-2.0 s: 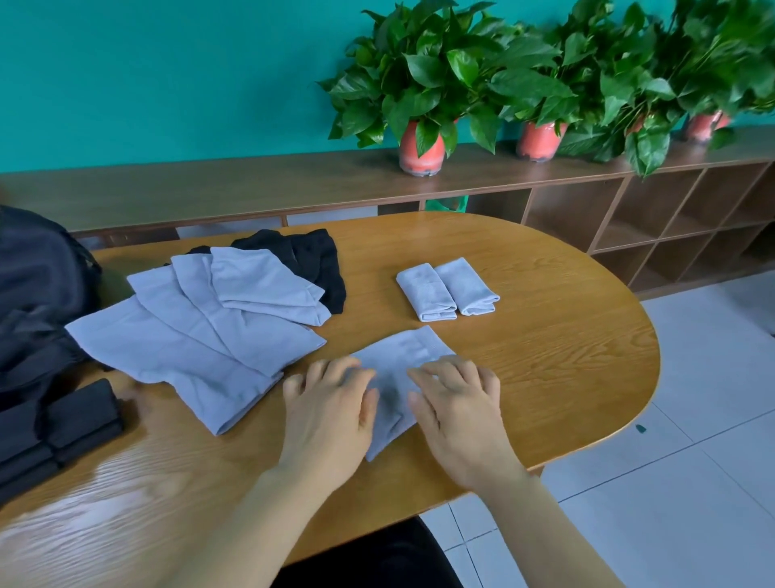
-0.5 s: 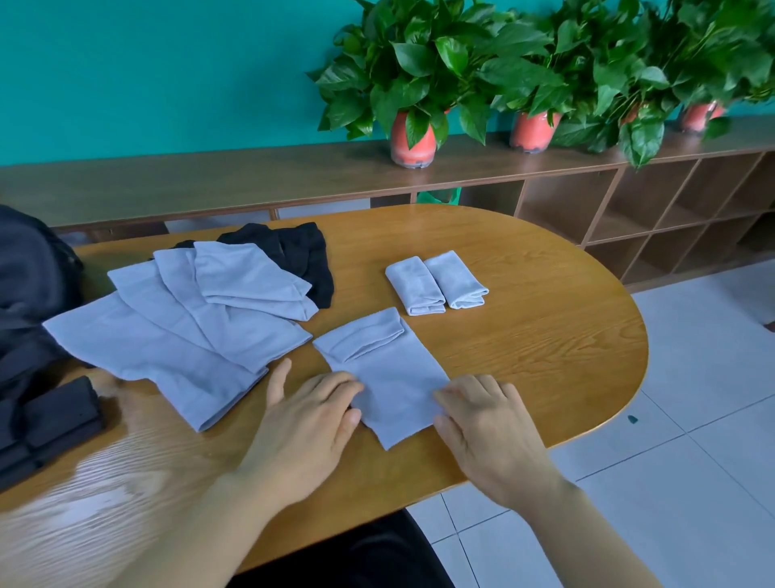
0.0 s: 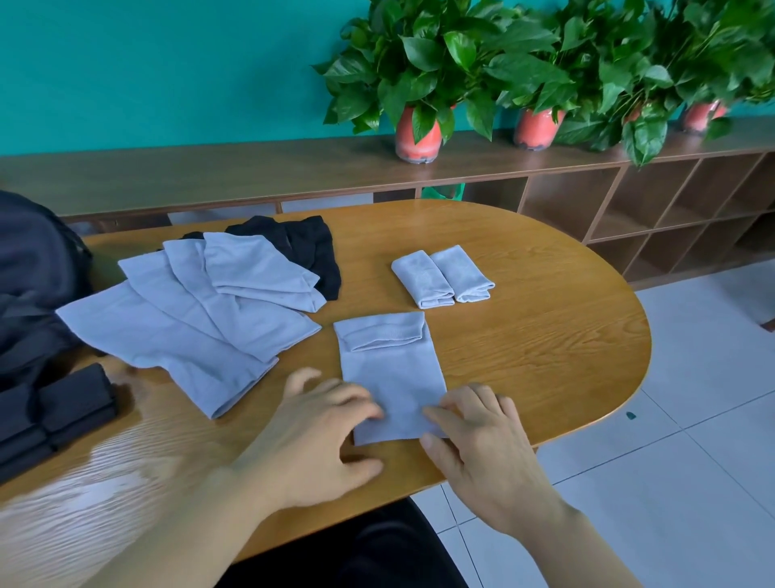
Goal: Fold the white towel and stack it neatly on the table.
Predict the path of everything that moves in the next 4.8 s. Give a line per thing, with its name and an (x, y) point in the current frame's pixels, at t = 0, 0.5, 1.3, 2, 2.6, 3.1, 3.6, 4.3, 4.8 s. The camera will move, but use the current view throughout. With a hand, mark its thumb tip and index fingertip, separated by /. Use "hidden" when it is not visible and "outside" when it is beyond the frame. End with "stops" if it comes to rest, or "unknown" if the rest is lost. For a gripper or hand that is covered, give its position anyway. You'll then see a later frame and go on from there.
white towel: (391, 377) (385, 380) (379, 372) (379, 370) (379, 375) (380, 359) (383, 358) (382, 366) (381, 372)
left hand: (385, 459)/(382, 420) (358, 415)/(358, 426) (335, 384)/(324, 388) (350, 412)/(359, 398) (366, 414)/(369, 412) (351, 340)/(340, 350) (317, 363)/(338, 344) (345, 377)/(358, 376) (343, 352)/(321, 363)
right hand: (427, 430)/(430, 425) (428, 434)/(424, 419) (426, 368)/(434, 373) (396, 415)/(411, 380) (423, 406)/(398, 394) (415, 338)/(432, 359) (434, 336)/(426, 335) (408, 364)/(404, 356) (424, 347)/(420, 343)

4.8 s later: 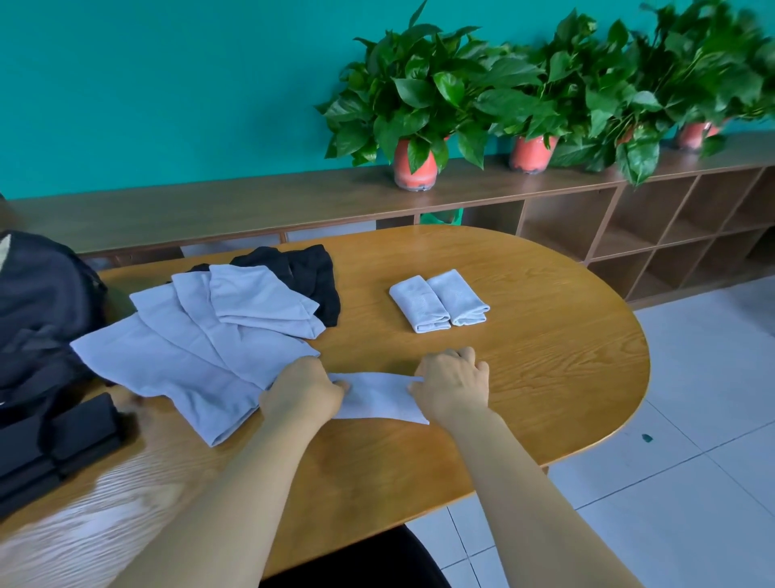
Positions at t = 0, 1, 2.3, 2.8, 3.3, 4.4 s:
white towel: (378, 396) (457, 289) stops
white towel: (260, 297) (260, 297) (260, 297) (260, 297) (252, 293) (341, 391)
left hand: (340, 377)/(320, 389) (429, 249)/(447, 251) (426, 282)/(445, 261) (295, 295)/(310, 278) (214, 287)/(223, 279) (291, 322)/(307, 308)
right hand: (419, 371)/(417, 367) (489, 293)/(476, 287) (458, 298)/(453, 280) (364, 300)/(368, 287) (278, 287)/(281, 272) (374, 309)/(349, 297)

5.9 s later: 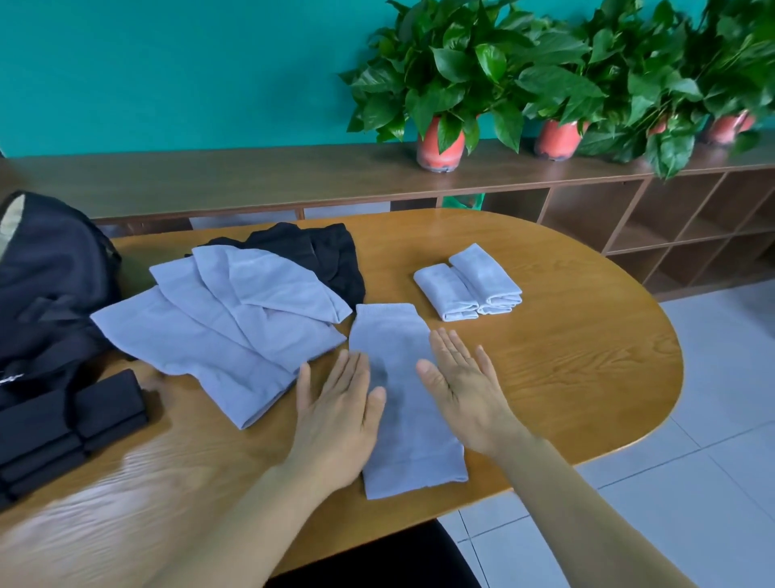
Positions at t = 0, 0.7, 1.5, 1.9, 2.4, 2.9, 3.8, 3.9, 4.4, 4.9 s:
white towel: (403, 400) (402, 403) (404, 380) (404, 372) (403, 373) (403, 373) (424, 381) (423, 368) (429, 383) (422, 386)
left hand: (379, 385)/(364, 343) (370, 446)/(360, 414) (385, 407)/(350, 435) (382, 383)/(355, 412) (359, 396)/(356, 391) (396, 449)/(378, 413) (407, 390)/(403, 400) (425, 392)/(412, 398) (411, 399)/(411, 386) (421, 428)/(427, 415)
right hand: (416, 360)/(431, 327) (444, 428)/(449, 371) (436, 412)/(446, 428) (437, 387)/(451, 411) (455, 387)/(455, 380) (431, 433)/(438, 394) (451, 380)/(445, 368) (451, 372)/(442, 361) (460, 397)/(462, 396) (473, 380)/(462, 373)

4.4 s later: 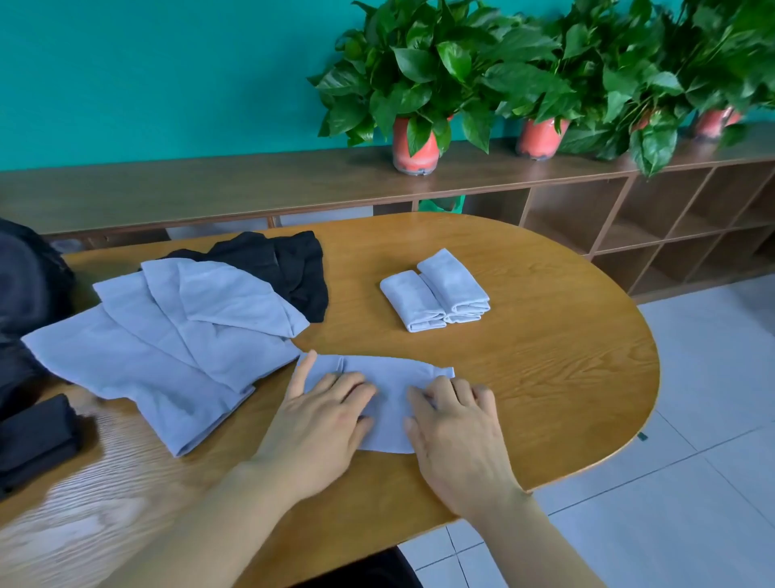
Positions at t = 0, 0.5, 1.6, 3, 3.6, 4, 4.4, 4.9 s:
white towel: (385, 400) (372, 405) (361, 416) (351, 374) (361, 396) (364, 408) (365, 388) (361, 385)
left hand: (363, 418)/(368, 403) (368, 451)/(377, 436) (340, 507)/(359, 480) (345, 446)/(354, 413) (337, 442)/(352, 431) (359, 489)/(361, 442) (336, 376)/(300, 397) (323, 367)/(314, 366)
right hand: (416, 415)/(421, 412) (424, 398)/(418, 389) (412, 521)/(385, 456) (353, 452)/(361, 393) (385, 447)/(391, 408) (401, 450)/(381, 432) (401, 375)/(433, 393) (397, 355)/(406, 366)

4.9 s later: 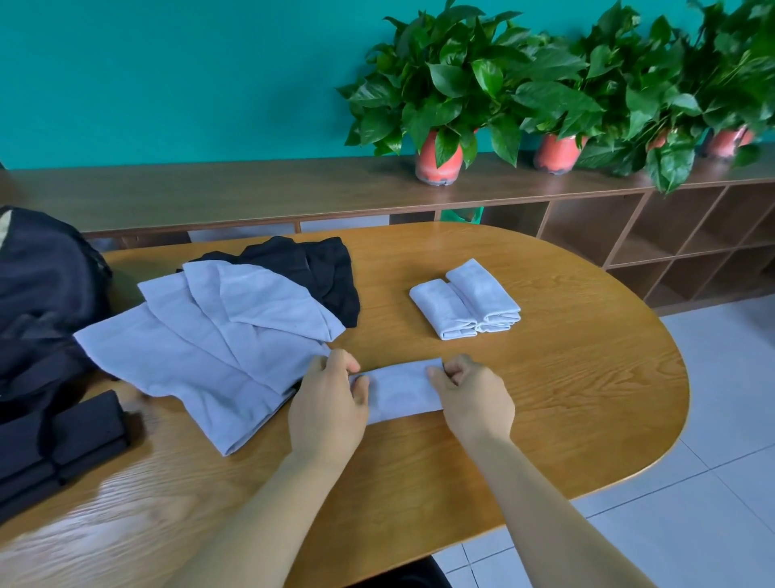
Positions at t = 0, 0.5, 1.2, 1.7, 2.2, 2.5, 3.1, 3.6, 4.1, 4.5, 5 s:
white towel: (400, 390) (396, 383) (406, 400) (408, 403) (420, 399) (449, 324) (448, 296) (458, 298) (452, 299) (447, 289) (447, 289)
left hand: (363, 371)/(355, 370) (396, 404)/(395, 368) (371, 380)/(376, 392) (375, 376)/(354, 394) (390, 365)/(383, 369) (425, 278)/(415, 269) (440, 262)/(430, 256) (450, 265)/(454, 262) (473, 309)/(455, 274) (412, 311)/(395, 265) (231, 305)/(220, 275)
right hand: (433, 362)/(441, 373) (399, 404)/(395, 373) (440, 381)/(436, 381) (441, 378)/(441, 379) (460, 385)/(460, 393) (487, 323)/(489, 320) (470, 305)/(477, 303) (480, 287)/(484, 293) (480, 291)/(473, 274) (444, 281)/(434, 266) (300, 293)/(298, 293)

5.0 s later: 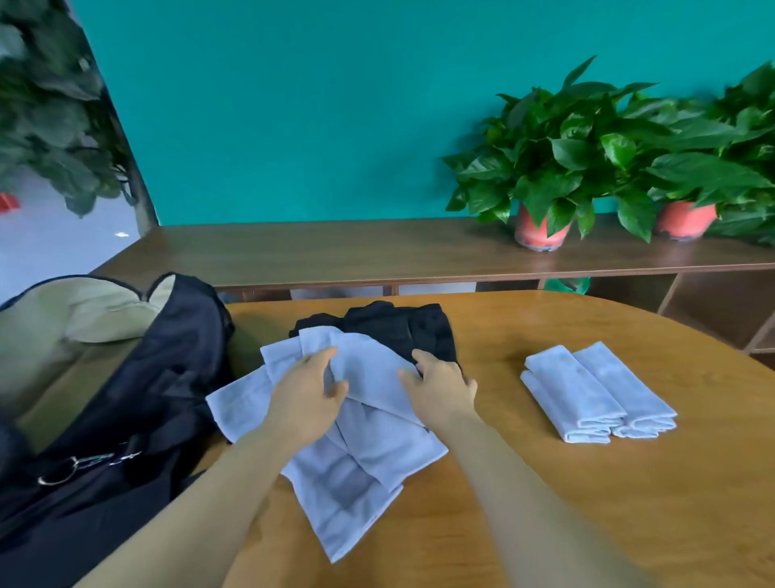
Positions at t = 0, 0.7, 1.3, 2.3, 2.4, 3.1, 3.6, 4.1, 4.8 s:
white towel: (372, 390) (417, 320) (534, 548) (534, 572) (532, 570) (522, 561) (526, 568) (529, 573) (521, 526)
left hand: (342, 379)/(333, 345) (357, 310)/(374, 276) (481, 490)/(466, 430) (527, 562)/(490, 459) (522, 563)/(483, 460) outside/(482, 561) outside/(486, 531) outside (504, 551)/outside
right hand: (409, 372)/(411, 375) (444, 310)/(457, 270) (556, 469)/(548, 420) (537, 513)/(515, 433) (528, 503)/(519, 431) outside/(559, 542) outside/(577, 534) outside (572, 571)/outside

